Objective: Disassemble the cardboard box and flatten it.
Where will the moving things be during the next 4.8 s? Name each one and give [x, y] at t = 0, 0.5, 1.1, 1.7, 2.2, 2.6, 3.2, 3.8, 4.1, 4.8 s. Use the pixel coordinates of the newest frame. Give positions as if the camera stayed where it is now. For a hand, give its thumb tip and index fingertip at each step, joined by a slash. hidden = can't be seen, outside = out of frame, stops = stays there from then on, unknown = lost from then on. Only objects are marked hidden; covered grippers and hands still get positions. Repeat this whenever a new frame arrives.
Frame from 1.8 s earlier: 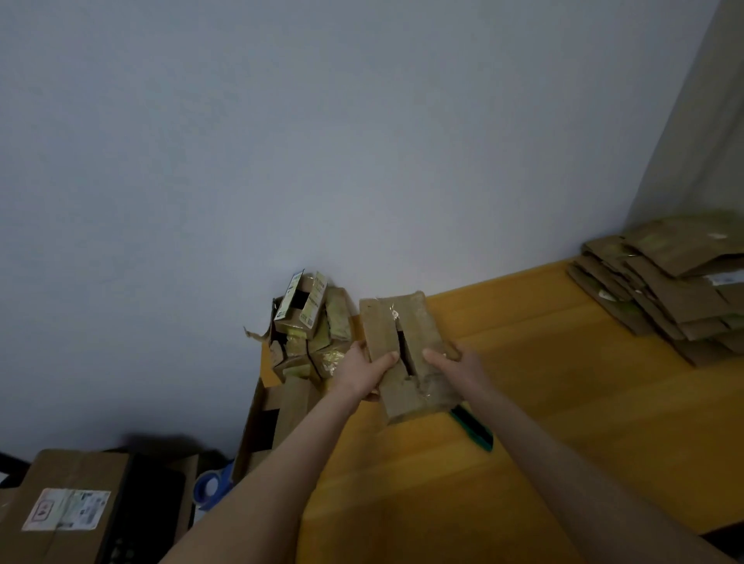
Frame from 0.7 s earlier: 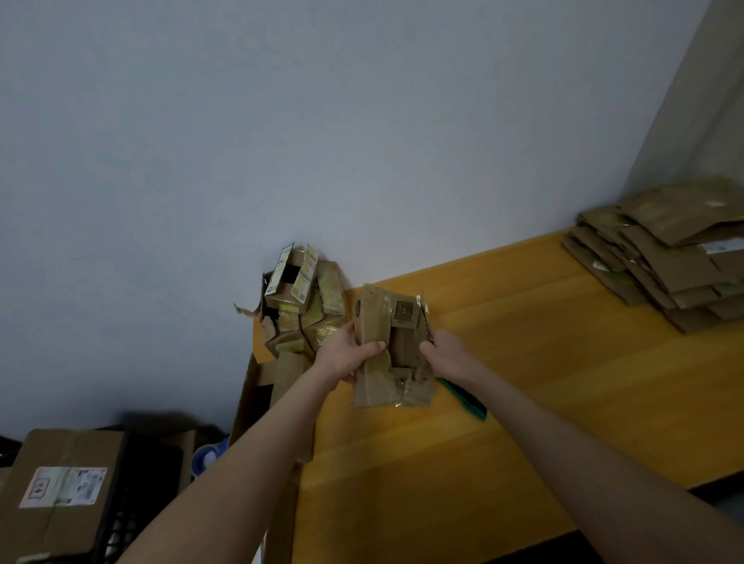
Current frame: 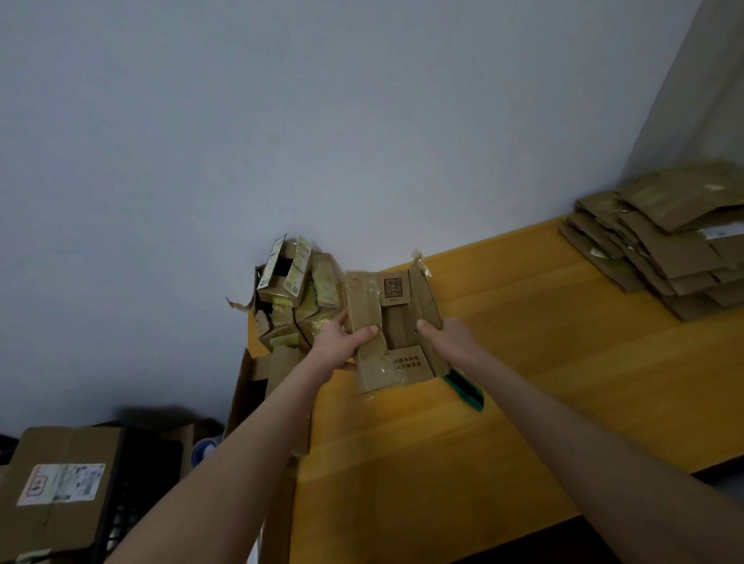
brown cardboard box with Mi logo and white labels: [395, 327] [377, 325] [402, 325] [411, 340] [383, 333] [377, 312] [395, 310] [375, 324] [391, 344] [408, 314]
left hand: [375, 329]/[352, 313] [361, 335]/[328, 316] [355, 310]/[357, 320] [371, 315]/[367, 332] [363, 297]/[362, 310] [351, 324]/[305, 322] [322, 321]/[332, 322] [337, 316]/[332, 302] [366, 330]/[347, 295] [359, 339]/[368, 333]
right hand: [422, 323]/[428, 340] [405, 339]/[396, 341] [445, 336]/[432, 339] [439, 335]/[471, 283] [435, 295]/[436, 303] [434, 299]/[437, 319] [460, 311]/[458, 308] [452, 296]/[427, 314] [432, 328]/[431, 313] [436, 315]/[455, 286]

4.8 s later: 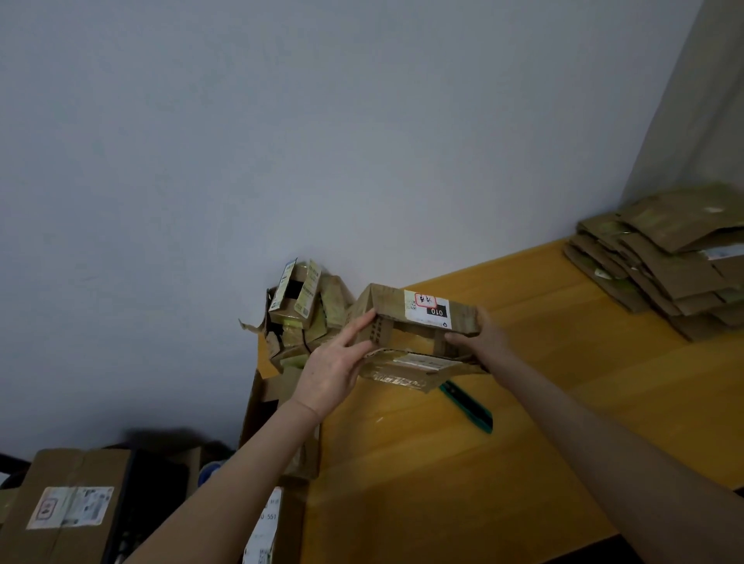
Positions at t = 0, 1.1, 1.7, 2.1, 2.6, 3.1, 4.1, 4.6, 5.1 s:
brown cardboard box with Mi logo and white labels: [416, 336] [414, 328] [392, 342] [392, 354] [394, 354] [391, 341] [393, 341] [402, 349] [396, 351]
left hand: [368, 361]/[377, 355] [369, 353]/[374, 344] [369, 354]/[341, 361] [368, 362]/[331, 376] [343, 339]/[343, 334] [347, 300]/[345, 299] [363, 345]/[329, 319] [331, 308]/[358, 342] [333, 358]/[340, 351]
right hand: [443, 336]/[461, 308] [447, 332]/[445, 340] [458, 327]/[448, 335] [456, 329]/[443, 327] [462, 333]/[452, 325] [435, 326]/[466, 294] [443, 310]/[452, 332] [445, 333]/[456, 352] [432, 365]/[449, 340]

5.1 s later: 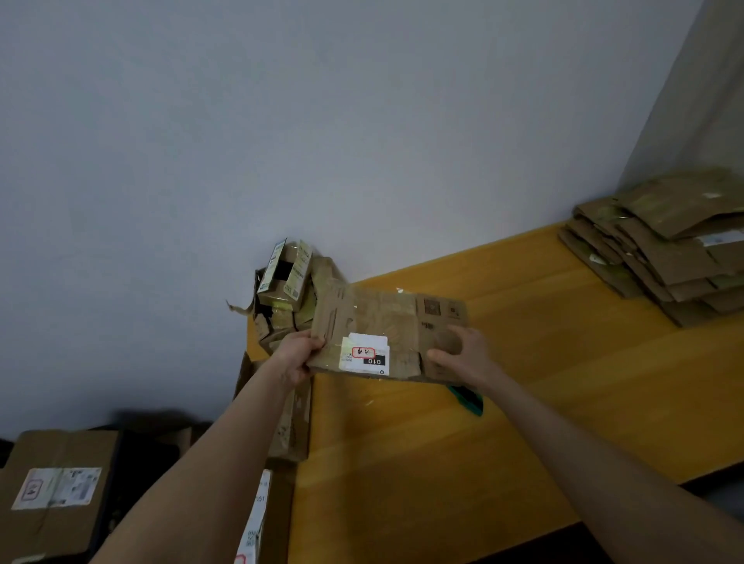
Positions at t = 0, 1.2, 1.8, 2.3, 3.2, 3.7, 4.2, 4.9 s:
brown cardboard box with Mi logo and white labels: [387, 335] [410, 397] [414, 406] [413, 416] [412, 413] [445, 362] [529, 289] [531, 265]
left hand: [323, 342]/[330, 335] [367, 392]/[350, 361] [405, 396]/[393, 368] [402, 410]/[388, 385] [364, 416]/[333, 393] [389, 350]/[376, 346] [480, 286]/[464, 276] [508, 280]/[485, 274]
right hand: [424, 350]/[442, 325] [425, 387]/[434, 349] [407, 392]/[414, 362] [411, 402]/[415, 371] [445, 409]/[469, 375] [484, 352]/[525, 337] [589, 265]/[615, 235] [558, 263]/[561, 235]

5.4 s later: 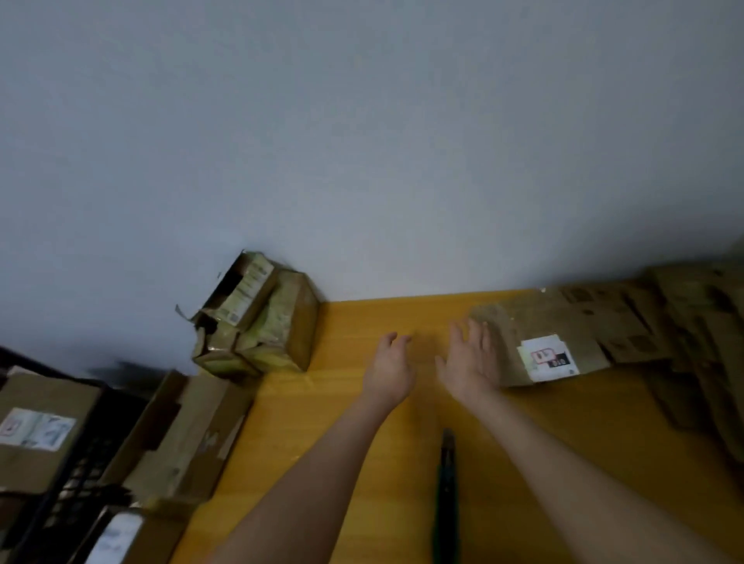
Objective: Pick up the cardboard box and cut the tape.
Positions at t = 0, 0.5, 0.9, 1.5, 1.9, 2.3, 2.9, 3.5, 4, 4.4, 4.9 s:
small taped cardboard box: [241, 291] [244, 282] [254, 260] [345, 408] [337, 431] [343, 419] [337, 414] [311, 441] [313, 444] [310, 448] [312, 435]
green and black utility knife: [446, 500] [446, 500] [446, 500] [446, 500] [446, 500] [446, 500] [362, 463] [337, 496] [333, 499] [329, 516] [339, 544]
left hand: [409, 363]/[406, 334] [216, 290]/[190, 265] [195, 269]/[205, 279] [256, 415]/[274, 396] [317, 494]/[294, 405] [331, 486]/[304, 401] [318, 461]/[306, 394] [265, 484]/[281, 417] [264, 487]/[283, 419] [263, 490]/[284, 419] [272, 483]/[281, 414]
right hand: [439, 350]/[455, 315] [251, 352]/[277, 317] [256, 345]/[301, 320] [306, 422]/[354, 408] [336, 449]/[340, 454] [363, 480]/[396, 456] [352, 500]/[377, 460] [321, 507]/[340, 477] [317, 502]/[333, 466] [314, 516]/[329, 475] [319, 538]/[333, 500]

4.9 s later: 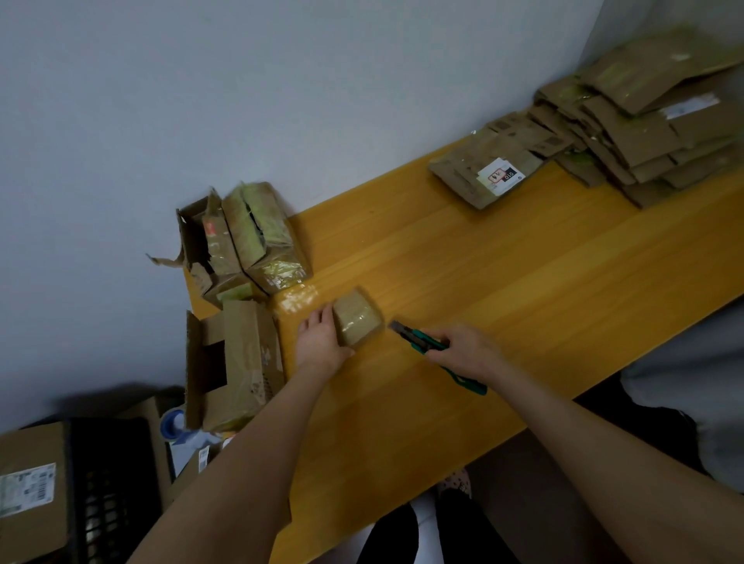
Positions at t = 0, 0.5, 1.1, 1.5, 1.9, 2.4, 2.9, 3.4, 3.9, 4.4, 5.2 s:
small taped cardboard box: [352, 319] [356, 334] [354, 339] [360, 322] [358, 330] [358, 331] [358, 331] [356, 357] [344, 297] [342, 263] [325, 247]
green and black utility knife: [435, 352] [399, 349] [411, 329] [413, 332] [408, 338] [411, 339] [422, 355] [388, 336] [390, 270] [385, 274] [394, 304]
left hand: [352, 353]/[328, 301] [360, 330]/[316, 298] [333, 345]/[350, 285] [357, 353]/[346, 295] [355, 359]/[341, 306] [356, 360]/[341, 305] [357, 361]/[342, 305] [362, 343]/[331, 335] [328, 288]/[313, 281] [329, 248]/[300, 245] [308, 233]/[287, 236]
right hand: [424, 349]/[415, 327] [395, 337]/[397, 343] [407, 318]/[406, 325] [404, 324]/[407, 323] [403, 338]/[399, 317] [404, 338]/[397, 311] [415, 354]/[405, 328] [381, 328]/[383, 335] [377, 267]/[382, 272] [373, 273]/[368, 228] [379, 292]/[376, 279]

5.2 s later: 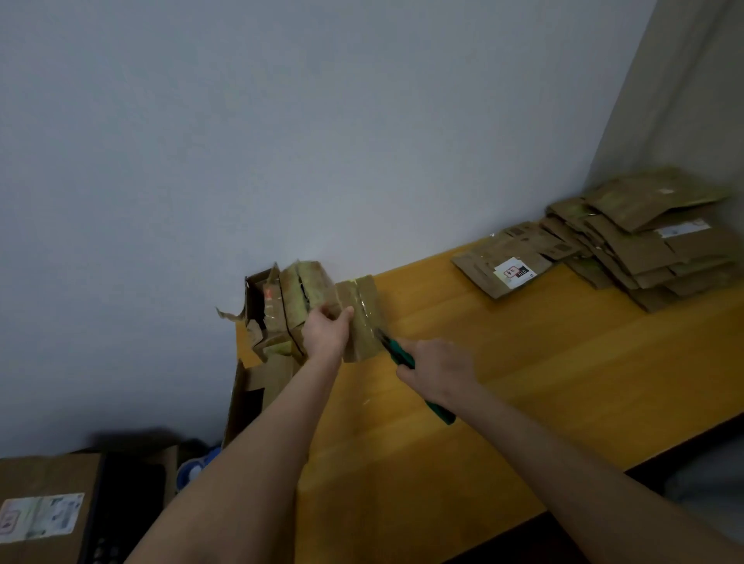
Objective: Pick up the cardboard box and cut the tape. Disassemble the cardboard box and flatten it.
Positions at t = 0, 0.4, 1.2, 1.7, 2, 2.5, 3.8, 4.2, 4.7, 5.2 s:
small taped cardboard box: [359, 317] [382, 374] [383, 378] [391, 365] [391, 368] [398, 349] [380, 342] [393, 337] [391, 341] [379, 330]
green and black utility knife: [410, 369] [446, 385] [455, 401] [463, 415] stops
left hand: [348, 305]/[331, 306] [366, 365]/[359, 364] [372, 360]/[359, 354] [384, 346]/[373, 338] [382, 351]/[374, 339] [394, 327]/[373, 318] [369, 340]/[340, 298] [360, 313]/[360, 324] [369, 308]/[368, 322] [363, 287]/[364, 289]
right hand: [399, 358]/[398, 347] [440, 386]/[448, 371] [381, 376]/[400, 365] [406, 364]/[409, 363] [412, 367]/[412, 366] [417, 332]/[419, 343] [403, 338]/[399, 345] [429, 331]/[427, 341] [414, 333]/[451, 294] [414, 296]/[409, 316]

